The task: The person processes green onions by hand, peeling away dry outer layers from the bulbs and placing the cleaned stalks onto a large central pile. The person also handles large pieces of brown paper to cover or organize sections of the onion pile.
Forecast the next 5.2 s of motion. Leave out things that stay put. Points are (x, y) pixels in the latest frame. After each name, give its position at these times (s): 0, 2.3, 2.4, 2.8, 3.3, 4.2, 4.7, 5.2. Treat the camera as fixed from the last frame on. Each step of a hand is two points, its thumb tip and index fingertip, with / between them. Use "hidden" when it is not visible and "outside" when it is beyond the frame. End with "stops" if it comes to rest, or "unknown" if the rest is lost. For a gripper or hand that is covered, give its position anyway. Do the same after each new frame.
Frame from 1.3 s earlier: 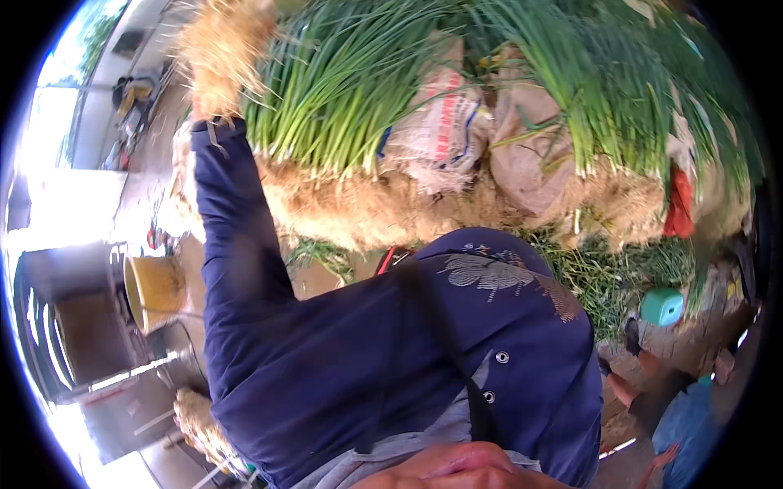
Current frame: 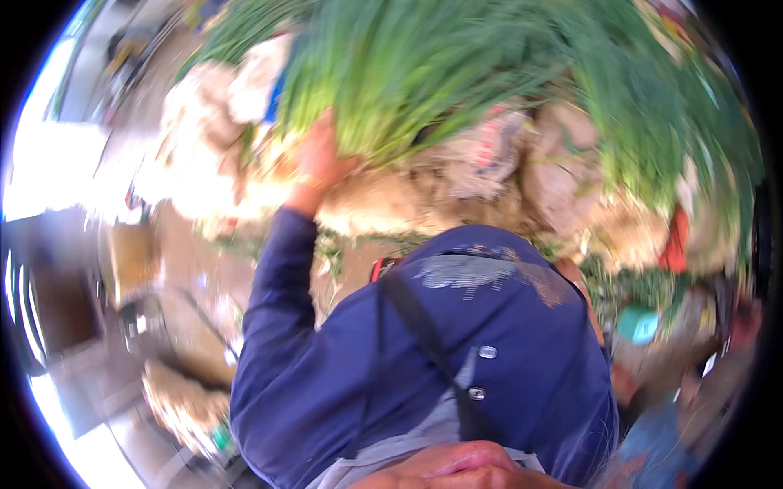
large tan sack sheet: hidden (633, 37) (651, 58) (353, 63) (260, 71) (288, 59) (319, 57) (407, 70)
bunch of peeled green onions: (328, 108) (357, 106) (357, 106) hidden hidden hidden hidden hidden
right hand: (553, 270)/(555, 271) (674, 167)/(686, 151) (695, 152)/(714, 133) (426, 150)/(406, 132) outside (360, 67)/(373, 64) (356, 177)/(369, 168) (533, 288)/(535, 296)

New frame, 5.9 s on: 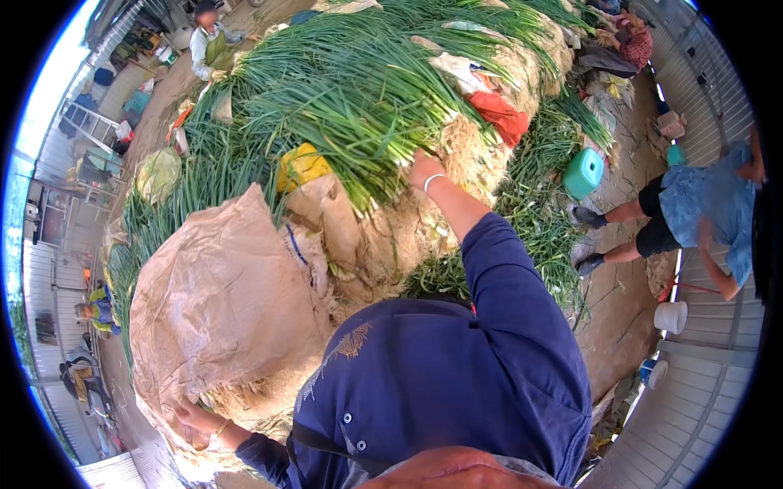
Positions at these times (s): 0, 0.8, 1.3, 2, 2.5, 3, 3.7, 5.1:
large tan sack sheet: (220, 300) (244, 293) stops
bunch of green onions with roots: (401, 141) (411, 168) (388, 204) (377, 211) (382, 212) (383, 212) (384, 215) (363, 215)
left hand: (181, 395)/(178, 398) (407, 203)/(410, 201) (404, 241)/(396, 233) (386, 239)/(394, 240) (392, 237)/(398, 238) (392, 241)/(396, 245) (383, 238)/(397, 242) (364, 238)/(384, 242)
right hand: (407, 176)/(424, 151) (435, 210)/(438, 194) (392, 197)/(390, 193) (447, 236)/(448, 231) (392, 207)/(400, 212) (400, 200)/(401, 206) (419, 216)/(414, 223) (406, 225)/(409, 230)

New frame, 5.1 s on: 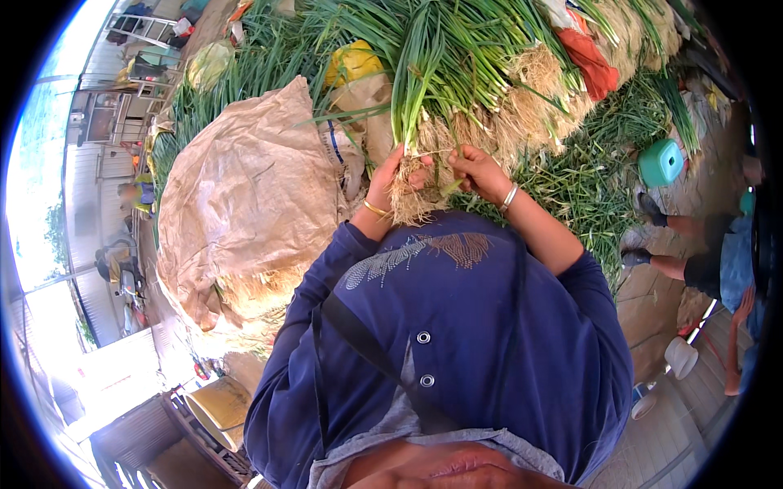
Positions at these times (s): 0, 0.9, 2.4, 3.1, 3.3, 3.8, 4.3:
bunch of green onions with roots: (406, 122) (421, 137) (413, 134) (410, 142) (431, 134) (297, 84) (371, 122)
left hand: (403, 147)/(424, 156) (420, 165)/(429, 171) (411, 161)/(420, 166) (419, 175)/(405, 158) (445, 184)/(427, 147) (284, 107)/(312, 89) (384, 149)/(395, 147)
right hand: (455, 144)/(457, 150) (504, 167)/(505, 163) (488, 158)/(490, 154) (537, 211)/(538, 202) (439, 162)/(447, 160) (535, 164)/(536, 159) (489, 96)/(492, 80)

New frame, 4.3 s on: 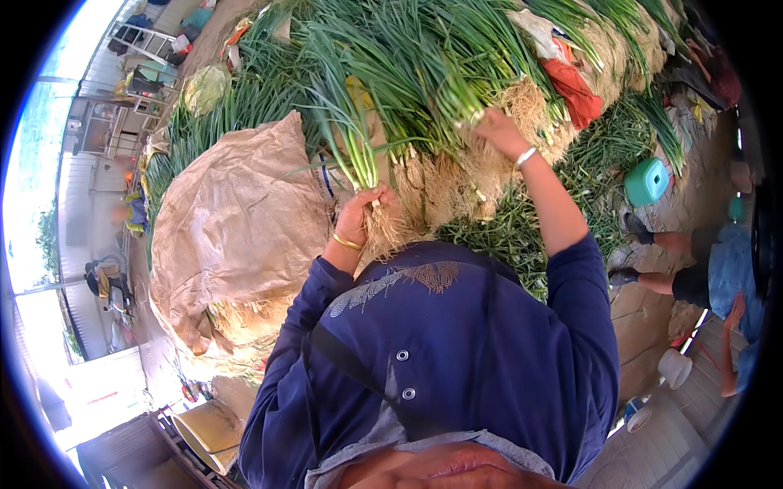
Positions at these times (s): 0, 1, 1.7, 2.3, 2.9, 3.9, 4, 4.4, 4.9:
bunch of green onions with roots: (362, 161) (412, 173) (415, 175) (408, 172) (405, 173) (397, 172) (401, 175) (362, 157) (370, 169)
left hand: (374, 188)/(384, 186) (430, 202)/(434, 203) (426, 204)/(433, 205) (411, 191)/(424, 192) (414, 197)/(424, 198) (406, 196)/(422, 187) (415, 196)/(431, 189) (380, 184)/(386, 176) (392, 187)/(405, 188)
right hand: (476, 133)/(479, 116) (462, 150)/(466, 164) (457, 165)/(454, 167) (450, 160)/(447, 164) (424, 189)/(426, 196) (568, 223)/(569, 228) (498, 207)/(505, 191) (476, 189)/(475, 182) (523, 123)/(528, 124)

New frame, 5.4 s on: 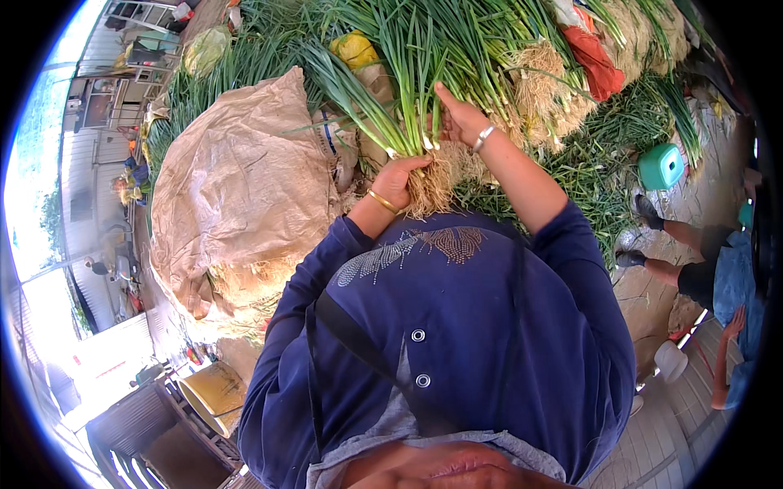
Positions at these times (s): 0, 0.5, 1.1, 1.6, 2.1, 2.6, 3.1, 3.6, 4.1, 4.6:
bunch of green onions with roots: (407, 130) (400, 135) (411, 131) (298, 96) (407, 122) (407, 124) (376, 109) (343, 91) (414, 126) (409, 125)
left hand: (427, 158)/(434, 155) (421, 161)/(425, 157) (426, 151)/(433, 156) (300, 133)/(320, 122) (421, 145)/(436, 149) (419, 147)/(430, 151) (377, 133)/(404, 124) (343, 121)/(367, 104) (429, 151)/(443, 150) (418, 146)/(432, 147)
right hand: (436, 89)/(435, 108) (489, 170)/(488, 172) (436, 180)/(448, 183) (523, 172)/(531, 175) (460, 120)/(460, 127) (521, 151)/(518, 152) (489, 175)/(491, 176) (473, 98)/(485, 95) (438, 113)/(442, 129) (495, 133)/(479, 140)

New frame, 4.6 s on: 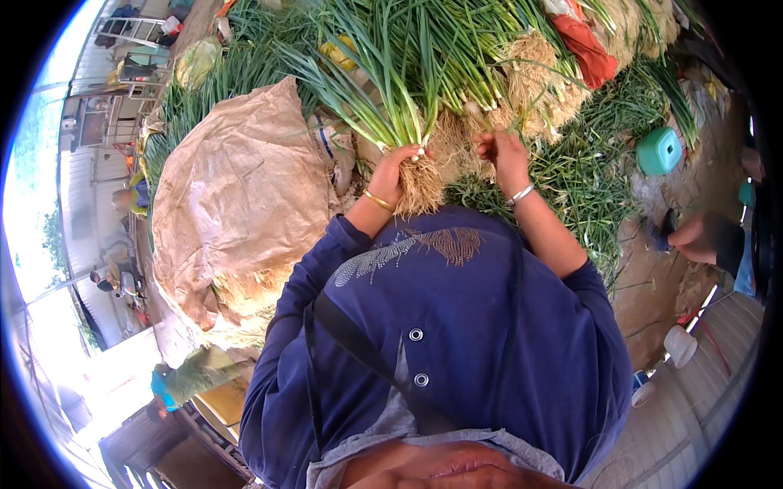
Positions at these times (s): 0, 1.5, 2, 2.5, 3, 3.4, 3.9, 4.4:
bunch of green onions with roots: (403, 125) (398, 124) (395, 116) (389, 119) (394, 114) (397, 112) (394, 115) (388, 113)
left hand: (413, 145)/(427, 145) (410, 144)/(426, 143) (397, 138)/(418, 137) (396, 141)/(412, 145) (398, 137)/(414, 142) stops
right hand: (489, 127)/(474, 134) (443, 107)/(447, 117) (472, 111)/(463, 115) (412, 104)/(416, 110) (434, 97)/(427, 109) (433, 90)/(432, 104) (432, 88)/(434, 97) (506, 159)/(510, 146)

